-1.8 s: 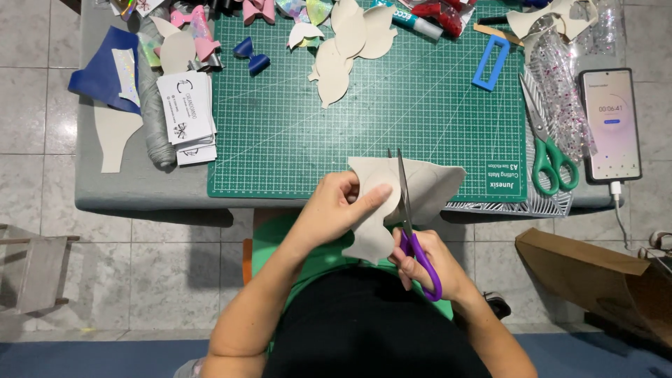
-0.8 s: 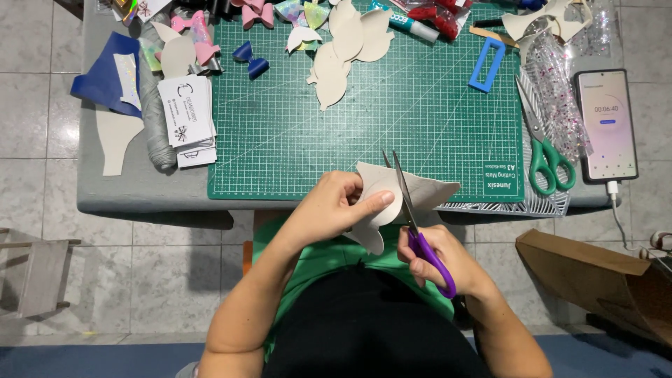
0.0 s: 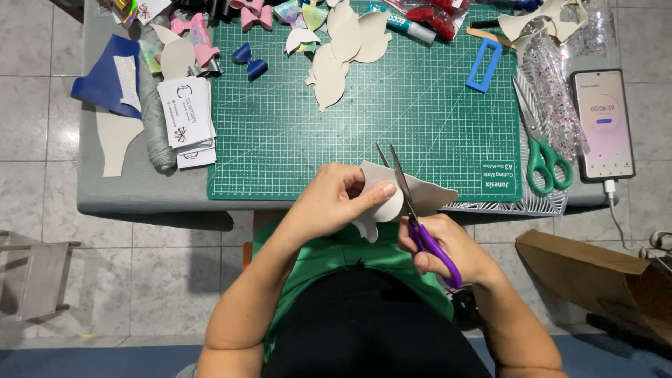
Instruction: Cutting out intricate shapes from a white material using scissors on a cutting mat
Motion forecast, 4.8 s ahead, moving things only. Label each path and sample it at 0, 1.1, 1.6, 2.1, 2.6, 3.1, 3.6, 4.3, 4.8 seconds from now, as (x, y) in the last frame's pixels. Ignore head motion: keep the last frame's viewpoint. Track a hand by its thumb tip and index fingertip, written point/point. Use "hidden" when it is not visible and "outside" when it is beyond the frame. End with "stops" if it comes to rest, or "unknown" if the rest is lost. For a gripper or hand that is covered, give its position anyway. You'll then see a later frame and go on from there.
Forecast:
purple-handled scissors: (416, 223) (407, 185) (394, 170) (396, 147) (404, 134) (473, 119) (460, 127) (398, 215) (402, 198)
white sheet with traced outlines: (427, 196) (419, 150) (410, 126) (400, 124) (389, 146) stops
white bow-shaped cutout: (379, 200) (380, 172) (373, 165) (361, 145) (368, 172) (393, 130) (392, 131) (391, 116) (400, 116)
left hand: (389, 190)/(363, 210) (395, 155)/(364, 180) (389, 134)/(354, 164) (372, 117)/(345, 149) (376, 184)/(355, 162) (394, 155)/(392, 159) (388, 153)/(382, 151) (382, 132)/(377, 132) (394, 150)/(386, 152)
right hand: (411, 268)/(416, 256) (394, 217)/(394, 225) (374, 185)/(380, 206) (377, 161)/(374, 183) (374, 169)/(379, 163) (420, 128)/(425, 130) (408, 144)/(410, 147) (379, 249)/(384, 243) (378, 236)/(386, 222)

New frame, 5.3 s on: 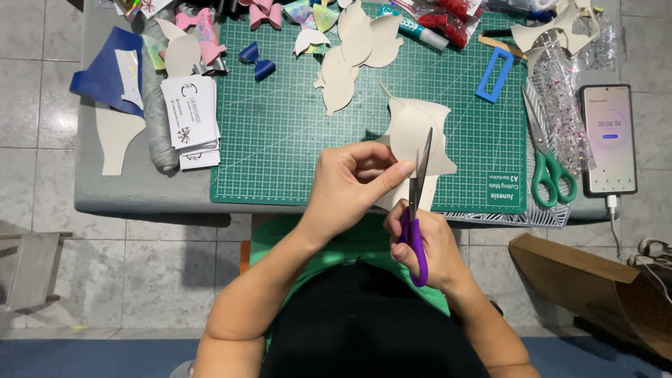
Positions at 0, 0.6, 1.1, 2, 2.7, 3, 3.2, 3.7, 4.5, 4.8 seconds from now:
purple-handled scissors: (413, 212) (414, 213) (425, 209) (425, 210) (428, 207) (428, 207) (427, 210) (428, 208) stops
white bow-shaped cutout: (414, 134) (413, 132) (413, 134) (406, 144) (392, 123) (390, 123) (390, 123) (396, 130) (413, 136) (414, 137)
left hand: (409, 168)/(400, 168) (407, 170)/(398, 170) (415, 157)/(413, 152) (414, 164)/(411, 153) (417, 165)/(395, 119) (410, 164)/(386, 113) (410, 166)/(382, 108) (414, 173)/(386, 104) (421, 174)/(403, 103) (419, 176)/(403, 105)
right hand: (389, 251)/(395, 236) (387, 250)/(395, 240) (407, 249)/(395, 240) (408, 247)/(398, 243) (415, 252)/(400, 235) (410, 251)/(405, 244) (407, 252)/(407, 247) (416, 257)/(403, 238) (422, 258)/(415, 244) (425, 258)/(416, 245)

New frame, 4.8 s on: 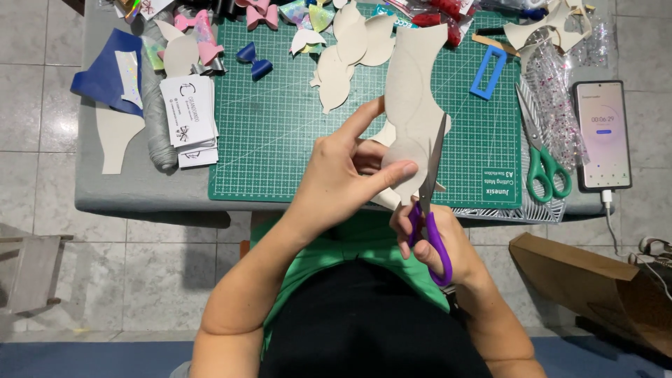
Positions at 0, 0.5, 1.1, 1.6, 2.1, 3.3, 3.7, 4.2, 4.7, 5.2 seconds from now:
white bow-shaped cutout: (406, 131) (404, 136) (407, 145) (407, 150) (407, 161) (404, 169) (406, 168) (410, 167) (401, 166) (404, 172)
left hand: (412, 170)/(395, 100) (407, 176)/(397, 105) (408, 178)/(404, 104) (405, 181)/(405, 105) (404, 184)/(411, 119) (402, 189)/(420, 126) (402, 189)/(420, 131) (408, 176)/(394, 137) (400, 168)/(397, 160) (400, 174)/(399, 167)
right hand: (419, 250)/(412, 240) (417, 254)/(417, 250) (420, 257)/(415, 245) (418, 261)/(425, 249) (425, 260)/(421, 242) (424, 259)/(442, 247) (424, 259)/(442, 248) (422, 254)/(430, 249) (400, 253)/(409, 253) (394, 249)/(402, 263)

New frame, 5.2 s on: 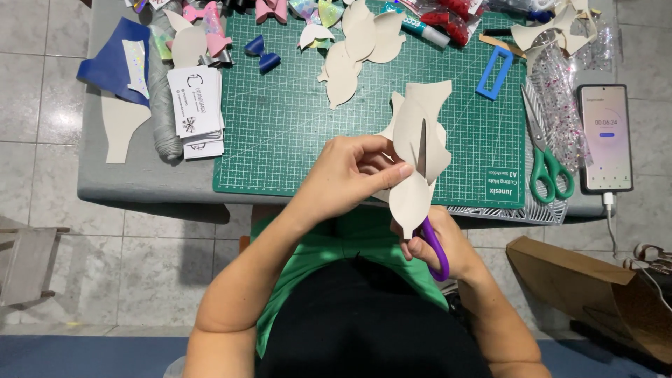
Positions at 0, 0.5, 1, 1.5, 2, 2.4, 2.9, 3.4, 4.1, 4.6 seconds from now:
white bow-shaped cutout: (412, 168) (413, 168) (413, 164) (425, 170) (425, 171) (423, 169) (421, 181) (419, 182) (413, 186) (412, 187)
left hand: (409, 169)/(407, 163) (412, 170)/(411, 164) (416, 158)/(407, 152) (419, 160)/(408, 174) (418, 160)/(407, 178) (416, 160)/(405, 176) (417, 171)/(404, 185) (418, 161)/(404, 177) (417, 170)/(402, 186) (419, 167)/(412, 174)
right hand: (400, 244)/(406, 259) (396, 243)/(410, 262) (395, 242)/(407, 255) (403, 237)/(388, 228) (408, 240)/(390, 228) (403, 238)/(396, 232) (412, 244)/(400, 229) (416, 243)/(413, 242) (418, 249)/(414, 245) (417, 257)/(410, 244)

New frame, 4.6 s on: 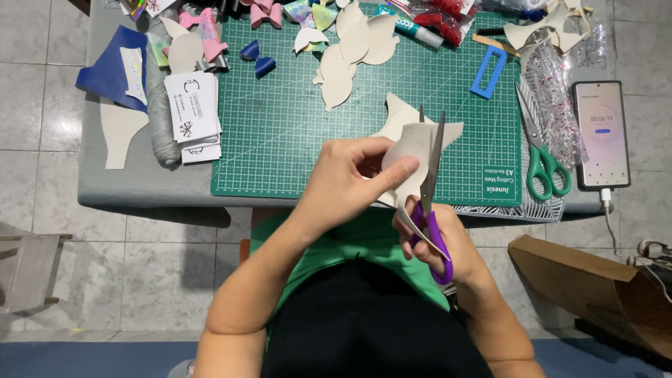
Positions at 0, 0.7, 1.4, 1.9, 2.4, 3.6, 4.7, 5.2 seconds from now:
white bow-shaped cutout: (406, 185) (402, 187) (397, 186) (395, 179) (395, 174) (395, 181) (410, 206) (405, 203)
left hand: (412, 165)/(407, 172) (407, 171)/(403, 174) (409, 162)/(412, 164) (411, 161)/(413, 163) (408, 150)/(412, 156) (408, 156)/(412, 162) (421, 163)/(425, 171) (417, 158)/(419, 164)
right hand: (413, 255)/(407, 242) (413, 259)/(415, 250) (415, 255)/(408, 237) (415, 253)/(416, 243) (415, 255)/(407, 239) (411, 249)/(423, 241) (406, 242)/(381, 204) (398, 231)/(395, 234)

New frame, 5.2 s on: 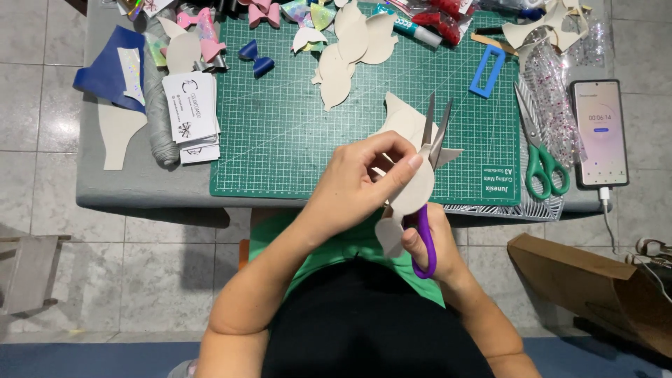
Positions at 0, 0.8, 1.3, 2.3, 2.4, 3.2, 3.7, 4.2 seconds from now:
purple-handled scissors: (424, 195) (428, 190) (432, 166) (612, 5) (599, 4) (430, 215) (457, 208) (483, 173)
white sheet with traced outlines: (403, 155) (403, 155) (403, 155) (403, 155) (403, 155) (389, 190) (380, 207) (378, 161)
white bow-shaped cutout: (403, 204) (385, 171) (316, 160) (349, 69) stops
white and yellow offcut: (446, 156) (397, 184) (381, 168) (575, 0) stops
left hand: (415, 160)/(417, 166) (397, 146)/(394, 149) (332, 125)/(329, 125) (362, 133)/(353, 116) (376, 164)/(365, 142) (376, 217)/(379, 223) (343, 211)/(366, 209) (378, 172)/(371, 167)
right hand: (396, 232)/(394, 235) (407, 230)/(428, 222) (403, 193)/(421, 176) outside outside (403, 232)/(416, 231) (409, 228)/(434, 226) (428, 191)/(454, 195)

